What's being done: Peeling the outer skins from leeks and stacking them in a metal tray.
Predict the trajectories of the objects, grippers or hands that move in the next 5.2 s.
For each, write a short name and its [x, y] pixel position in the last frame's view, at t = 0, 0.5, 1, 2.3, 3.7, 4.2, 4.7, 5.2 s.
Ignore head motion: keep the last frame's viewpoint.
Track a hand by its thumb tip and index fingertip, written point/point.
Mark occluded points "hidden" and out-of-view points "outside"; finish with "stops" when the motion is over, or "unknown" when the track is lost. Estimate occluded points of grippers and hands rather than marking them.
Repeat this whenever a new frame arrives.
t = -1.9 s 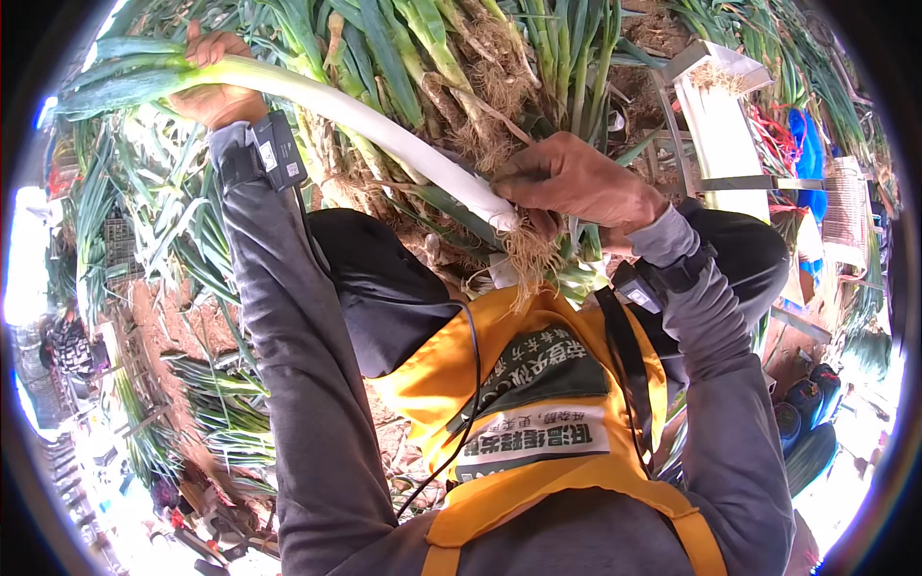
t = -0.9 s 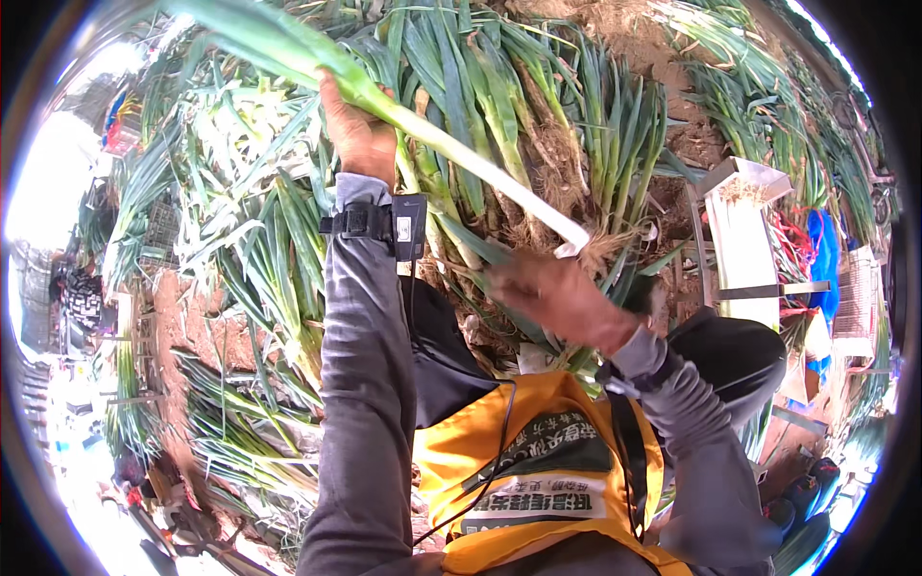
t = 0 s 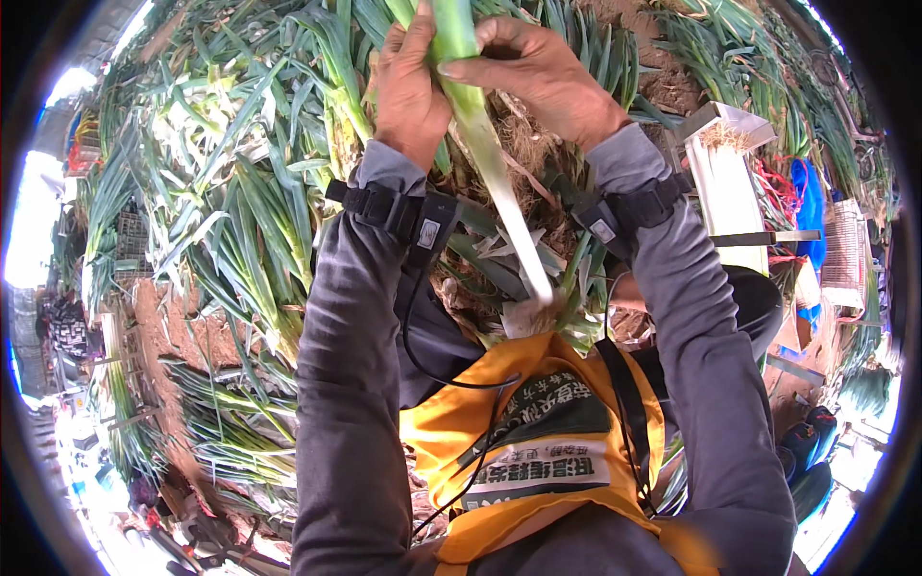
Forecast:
large leek with long white stalk: [467, 101] [476, 74] [383, 90] [425, 62] [381, 99] [366, 106] [374, 108] [374, 103]
pale strip of leek skin: hidden hidden hidden hidden [714, 207] [573, 304] stops
left hand: [424, 12]/[446, 7] [449, 24]/outside [324, 18]/[319, 8] [403, 15]/[398, 1] [304, 50]/[276, 45] [284, 41]/[251, 40] [261, 55]/[282, 48] [260, 56]/[280, 49]
right hand: [468, 64]/[469, 55] [525, 39]/[526, 35] [552, 241]/[551, 227] [474, 148]/[479, 139] [811, 195]/[798, 168] [566, 270]/[564, 259] [520, 230]/[523, 213] [524, 223]/[537, 203]

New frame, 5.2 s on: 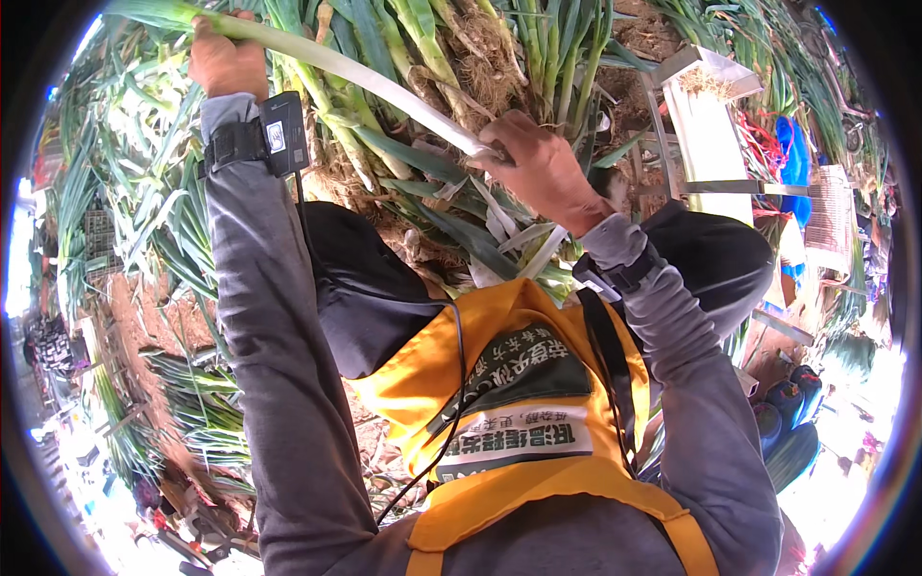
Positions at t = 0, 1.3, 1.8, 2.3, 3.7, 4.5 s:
large leek with long white stalk: [310, 53] [314, 47] [310, 50] [327, 43] [282, 25] [385, 3]
left hand: [195, 28]/[217, 17] [257, 18]/[234, 17] [240, 20]/[210, 28] [236, 39]/[242, 41] [148, 36]/outside outside
right hand: [482, 165]/[495, 143] [518, 140]/[510, 127] [506, 176]/[512, 137] [563, 133]/[555, 100] [444, 181]/[460, 148] [506, 102]/[498, 73]

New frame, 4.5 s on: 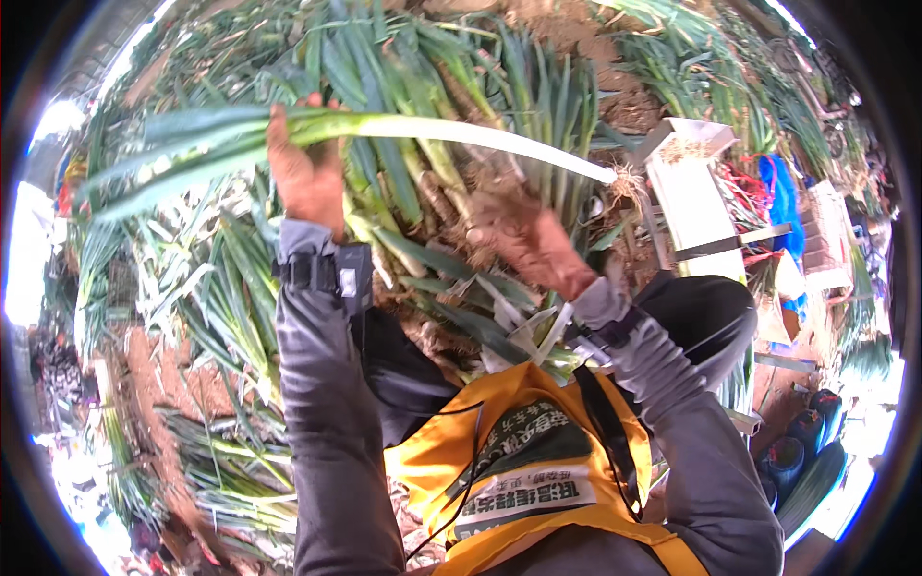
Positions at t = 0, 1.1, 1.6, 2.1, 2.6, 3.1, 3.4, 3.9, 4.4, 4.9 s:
large leek with long white stalk: [389, 127] [533, 105] [814, 76] [821, 230] [754, 253] [743, 247] [741, 242] [742, 240] [738, 239] [734, 237]
left hand: [275, 110]/[284, 109] [452, 105]/[446, 94] [523, 168]/[523, 172] [535, 173]/[523, 171] [658, 174]/[658, 167] [706, 195]/[710, 189] [702, 194]/[705, 189] stops
right hand: [494, 214]/[486, 186] [516, 69]/[485, 72] [799, 28]/[781, 20] [818, 251]/[830, 249] [742, 285]/[752, 286] [735, 278]/[743, 275] [735, 274]/[741, 272] [734, 275]/[742, 263] [727, 267]/[739, 255] [726, 263]/[737, 257]

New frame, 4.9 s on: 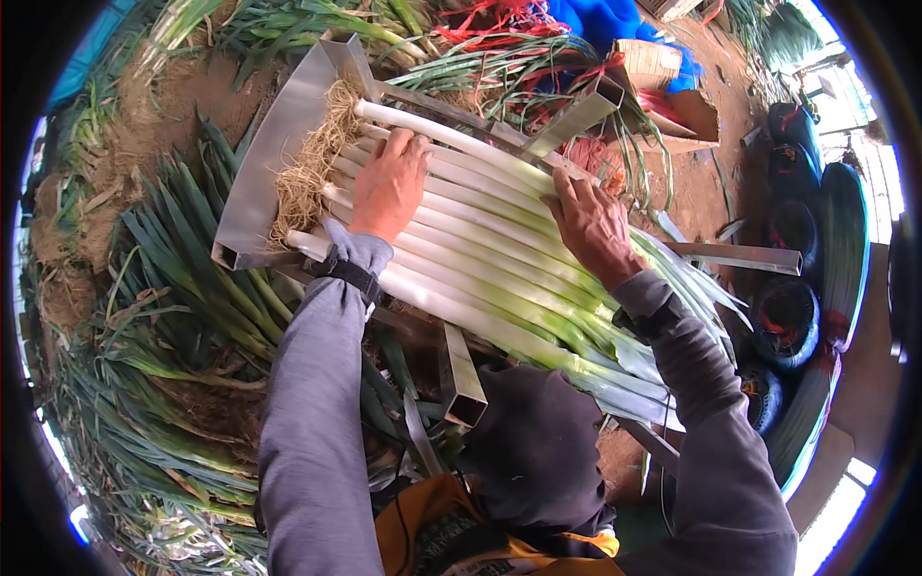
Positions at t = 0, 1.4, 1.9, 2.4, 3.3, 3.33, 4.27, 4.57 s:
large leek with long white stalk: [527, 174] [528, 159] [551, 176] [551, 176] [551, 176] [551, 176] [551, 176] hidden
left hand: [431, 155]/[426, 142] [444, 154]/[442, 135] [442, 153]/[432, 121] [432, 127]/[431, 116] [410, 144]/[406, 111] [411, 145]/[406, 111] [356, 248]/[338, 230] [237, 452]/[255, 424]
right hand: [551, 202]/[561, 173] [569, 184]/[563, 169] [615, 200]/[610, 176] [626, 194]/[618, 178] [599, 212]/[602, 195] [599, 212]/[603, 190] [546, 316]/[533, 295] [612, 186]/[577, 139]

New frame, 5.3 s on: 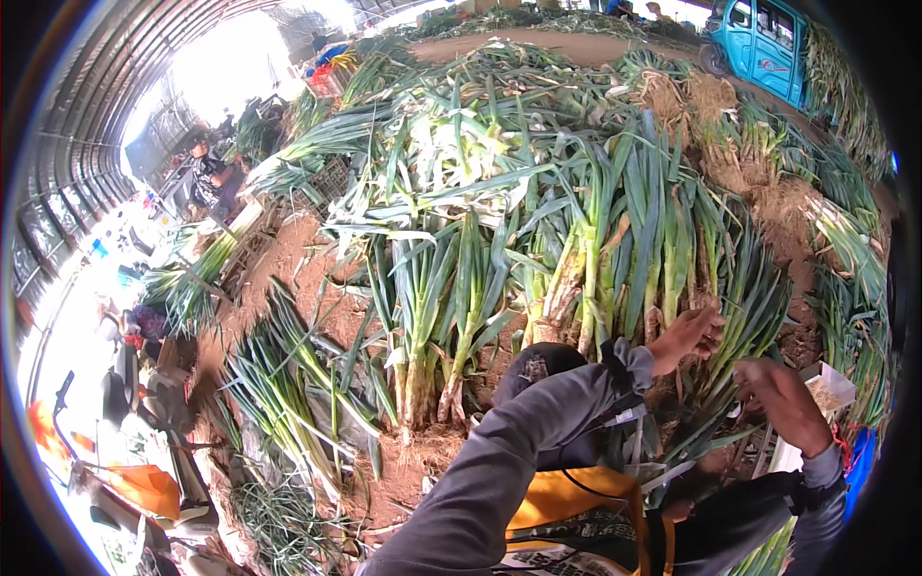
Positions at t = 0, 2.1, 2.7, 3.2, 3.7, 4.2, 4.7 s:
slender leek with dirty outer skin: [709, 252] [709, 252] [711, 284] [689, 280] [687, 307] [663, 273] [678, 275]
left hand: [712, 304]/[721, 326] [689, 332]/[698, 336] [657, 271]/[659, 288] [650, 273]/[655, 281] [663, 287]/[662, 288] [666, 258]/[642, 259] [690, 263]/[685, 265]
right hand: [756, 369]/[742, 369] [702, 358]/[705, 336] [705, 358]/[712, 355] [679, 340]/[680, 340] [649, 383]/[652, 378] [641, 390]/[649, 384] [690, 280]/[690, 277]

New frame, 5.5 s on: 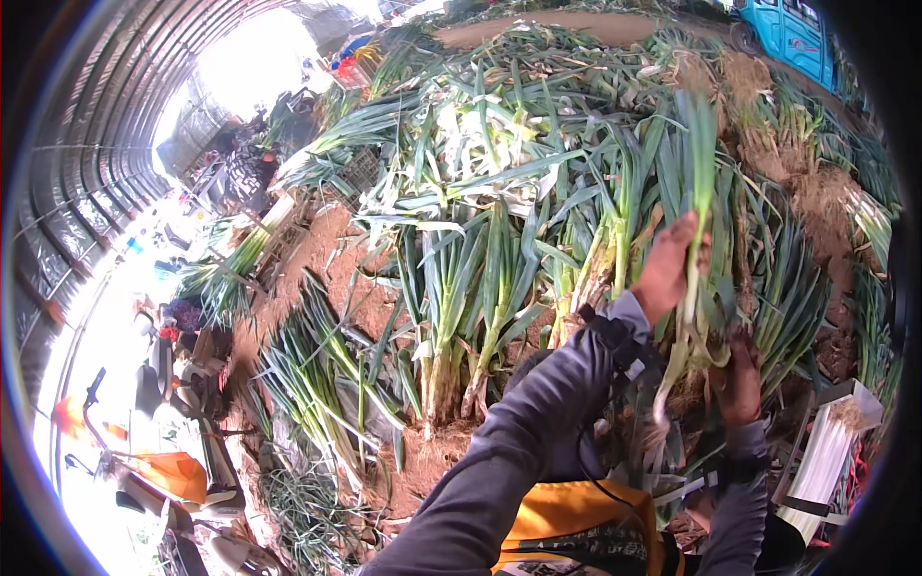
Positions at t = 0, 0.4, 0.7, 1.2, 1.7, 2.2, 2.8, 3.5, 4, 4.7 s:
slender leek with dirty outer skin: [697, 252] [633, 231] [641, 238] [648, 247] [616, 225] [682, 247] [662, 264] [658, 230] [675, 234] [696, 245]
left hand: [696, 214]/[709, 217] [619, 180]/[634, 181] [628, 190]/[640, 190] [637, 190]/[651, 192] [588, 165]/[606, 170] [661, 187]/[675, 193] [629, 185]/[642, 191] [628, 177]/[636, 178] [672, 194]/[673, 187] [702, 222]/[695, 203]
right hand: [737, 340]/[730, 329] [703, 413]/[709, 389] [688, 414]/[689, 405] [681, 430]/[682, 420] [707, 377]/[715, 359] [692, 340]/[691, 336] [675, 437]/[681, 424] [684, 343]/[700, 328] [676, 362]/[680, 361] [696, 341]/[699, 326]

